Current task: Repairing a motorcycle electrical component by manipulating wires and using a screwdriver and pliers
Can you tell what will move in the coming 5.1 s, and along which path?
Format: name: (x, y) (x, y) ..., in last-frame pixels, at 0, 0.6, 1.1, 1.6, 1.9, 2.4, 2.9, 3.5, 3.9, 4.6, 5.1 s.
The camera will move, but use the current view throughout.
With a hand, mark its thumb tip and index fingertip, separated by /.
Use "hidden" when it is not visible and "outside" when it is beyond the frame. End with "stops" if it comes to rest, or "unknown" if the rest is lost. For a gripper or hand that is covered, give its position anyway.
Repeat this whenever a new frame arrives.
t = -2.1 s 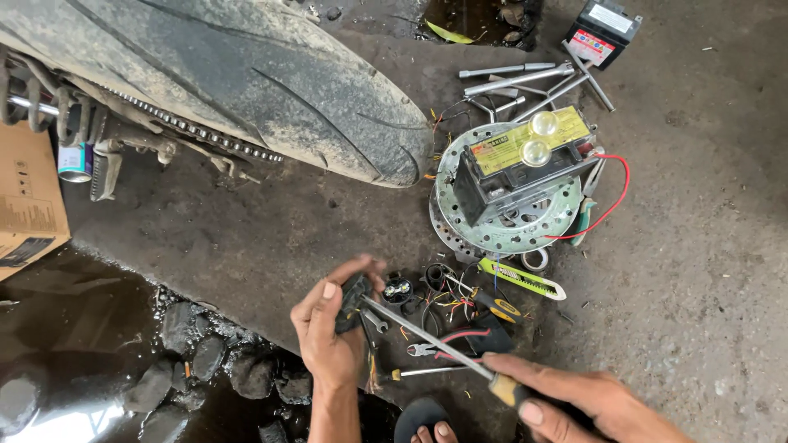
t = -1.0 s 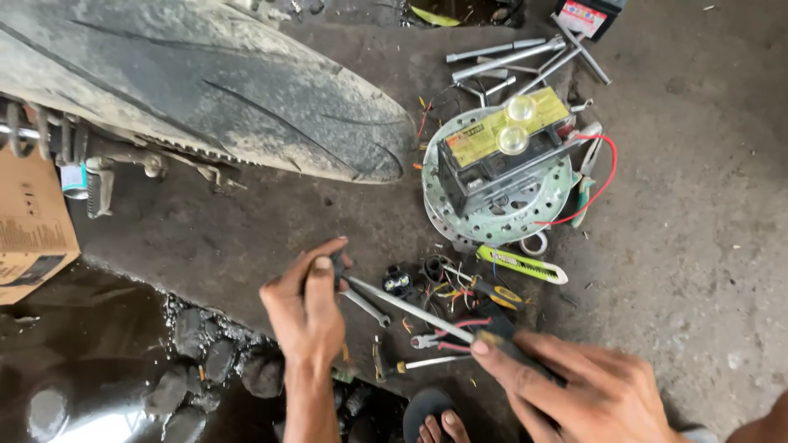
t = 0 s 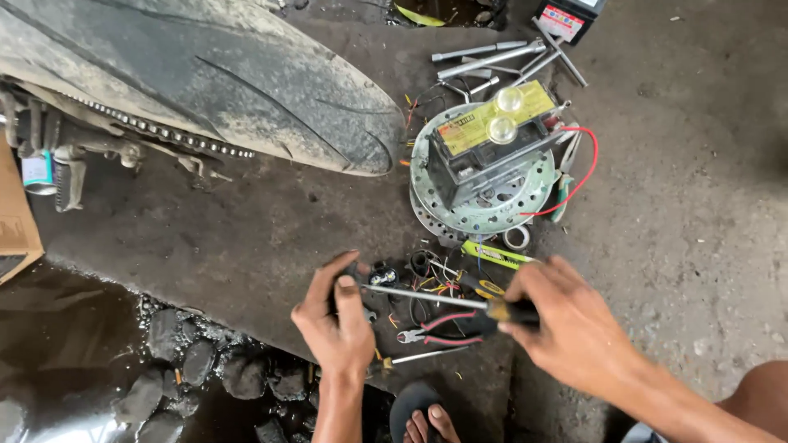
large screwdriver with black and yellow handle: (490, 308) (537, 299) (541, 309) (521, 302) (527, 341) (458, 378) (453, 370) (460, 363) (457, 350) (478, 323) (484, 311)
black twin-LED lamp housing with wires: (350, 283) (412, 286) (416, 288) (395, 290) (385, 291) (346, 290) (324, 286) (332, 280) (328, 273) (360, 269) (360, 274)
left hand: (342, 281)/(356, 258) (406, 285)/(423, 265) (404, 281)/(422, 260) (365, 268)/(406, 257) (337, 266)/(385, 256) (297, 279)/(346, 264) (275, 284)/(323, 262) (307, 282)/(337, 257) (305, 278)/(334, 250) (357, 277)/(359, 248) (335, 272)/(364, 252)
right hand: (506, 330)/(517, 305) (503, 304)/(516, 291) (494, 305)/(500, 286) (488, 300)/(495, 298) (482, 357)/(462, 299) (462, 410)/(429, 340) (462, 379)/(429, 336) (464, 371)/(428, 331) (458, 372)/(428, 332) (479, 335)/(471, 319) (482, 326)/(478, 295)

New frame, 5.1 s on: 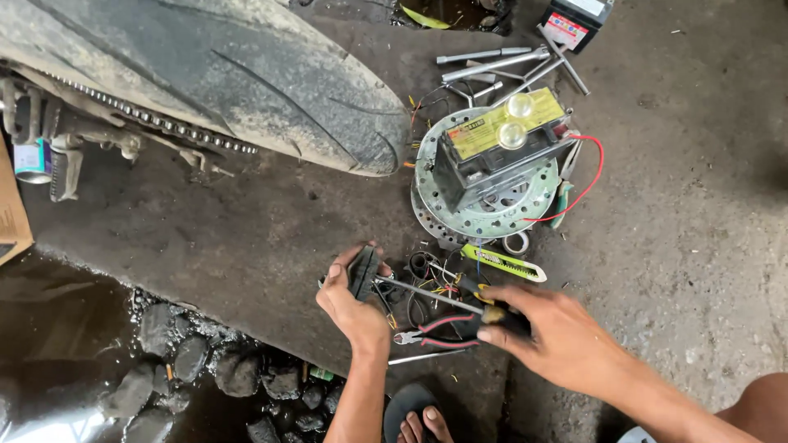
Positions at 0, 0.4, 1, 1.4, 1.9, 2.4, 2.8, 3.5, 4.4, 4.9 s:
large screwdriver with black and yellow handle: (485, 313) (487, 305) (497, 302) (521, 302) (522, 309) (529, 313) (526, 307) (536, 315) (534, 296) (529, 302)
black twin-LED lamp housing with wires: (363, 272) (367, 273) (377, 277) (404, 286) (402, 288) (409, 288) (409, 290) (408, 288) (416, 289) (419, 287)
left hand: (338, 269)/(368, 250) (350, 274)/(372, 255) (357, 265)/(384, 257) (386, 273)/(408, 268) (383, 278)/(402, 270) (391, 277)/(410, 272) (393, 277)/(415, 272) (390, 273)/(416, 268) (393, 269)/(422, 269) (400, 268)/(427, 269)
right hand: (483, 327)/(480, 297) (493, 325)/(502, 302) (511, 311)/(485, 292) (492, 303)/(503, 300) (489, 307)/(503, 300) (487, 311)/(501, 297) (489, 307)/(501, 308) (474, 312)/(476, 287) (488, 298)/(495, 297) (486, 301)/(495, 298)

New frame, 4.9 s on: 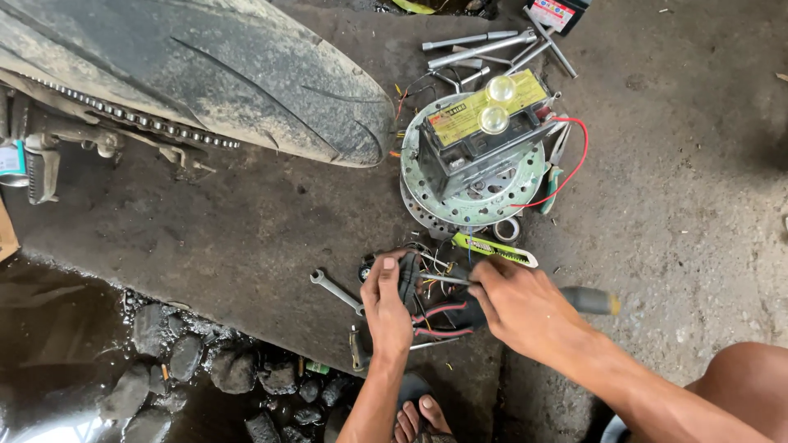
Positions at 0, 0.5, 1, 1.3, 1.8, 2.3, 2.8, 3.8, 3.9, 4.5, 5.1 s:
large screwdriver with black and yellow handle: (517, 289) (497, 310) (504, 303) (512, 292) (522, 305) (523, 309) (512, 297) (522, 290) (523, 292) (530, 291) (524, 286)
black twin-LED lamp housing with wires: (408, 278) (431, 281) (428, 285) (406, 266) (410, 273) (425, 264) (453, 272) (458, 269) (458, 269) (464, 278) (459, 263)
black round lamp cover: hidden hidden hidden hidden hidden hidden (400, 259) (403, 266) (401, 266) (391, 280) (391, 276)
small clear twin lens: hidden hidden hidden hidden hidden hidden (436, 275) (437, 280) (437, 282) (385, 258) (378, 247)
left hand: (387, 260)/(415, 260) (425, 281)/(432, 259) (440, 309)/(432, 242) (416, 282)/(410, 237) (387, 273)/(415, 259) (419, 291)/(414, 258) (385, 276)/(388, 258) (435, 297)/(426, 259) (432, 296)/(424, 265) (374, 280)/(385, 263) (375, 265)/(392, 262)
right hand: (475, 290)/(483, 286) (436, 323)/(432, 271) (448, 304)/(435, 240) (454, 284)/(445, 232) (451, 275)/(434, 244) (443, 284)/(437, 240) (446, 309)/(439, 244) (457, 303)/(448, 242) (459, 307)/(449, 243) (466, 310)/(458, 252) (458, 298)/(451, 233)

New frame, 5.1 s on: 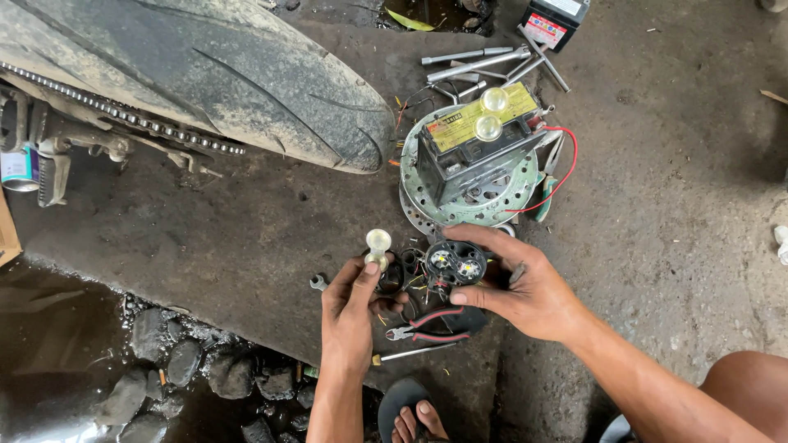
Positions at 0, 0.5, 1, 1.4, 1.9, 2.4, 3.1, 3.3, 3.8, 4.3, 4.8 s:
large screwdriver with black and yellow handle: (515, 279) (521, 291) (529, 291) (531, 291) (538, 298) (531, 275) stops
black twin-LED lamp housing with wires: (454, 263) (450, 268) (441, 276) (412, 259) hidden hidden (381, 264) (371, 283) (318, 264) (269, 234) (363, 246)
black round lamp cover: (389, 276) (349, 251) (324, 244) stops
small clear twin lens: (377, 249) (357, 228) (366, 235) stops
left hand: (374, 265)/(390, 264) (350, 240)/(347, 236) (380, 263)/(419, 224) (399, 274)/(410, 239) (429, 334)/(458, 326) unknown
right hand: (454, 297)/(448, 234) (451, 296)/(444, 238) (446, 304)/(440, 250) (466, 289)/(467, 255) (481, 302)/(475, 274) (483, 321)/(473, 287) (460, 325)/(447, 297) (463, 336)/(449, 306) (472, 331)/(463, 301) (468, 338)/(453, 307) (467, 326)/(466, 298)

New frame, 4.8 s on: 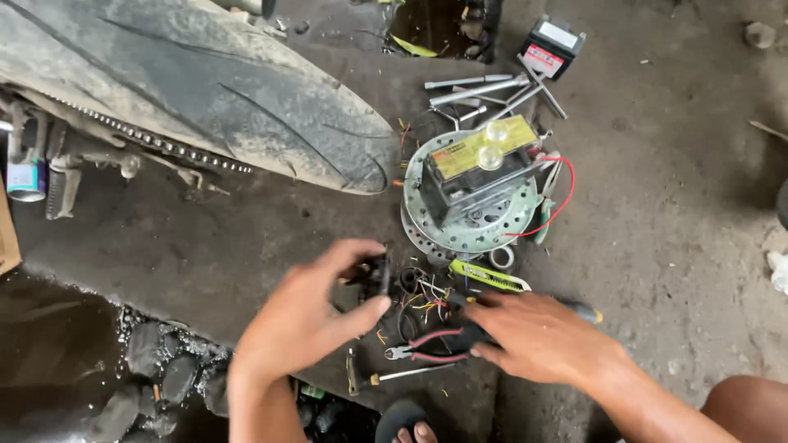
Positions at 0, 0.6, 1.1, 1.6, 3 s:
black twin-LED lamp housing with wires: (376, 276) (398, 280) (413, 301) (433, 307) (448, 310)
left hand: (383, 311)/(383, 260) (369, 294)/(401, 241) (381, 319)/(415, 255) (411, 340)/(434, 261) (435, 339)/(447, 272)
right hand: (474, 356)/(472, 327) (451, 318)/(443, 295) (450, 321)/(458, 315) (475, 321)/(469, 304) (473, 307)/(473, 302)

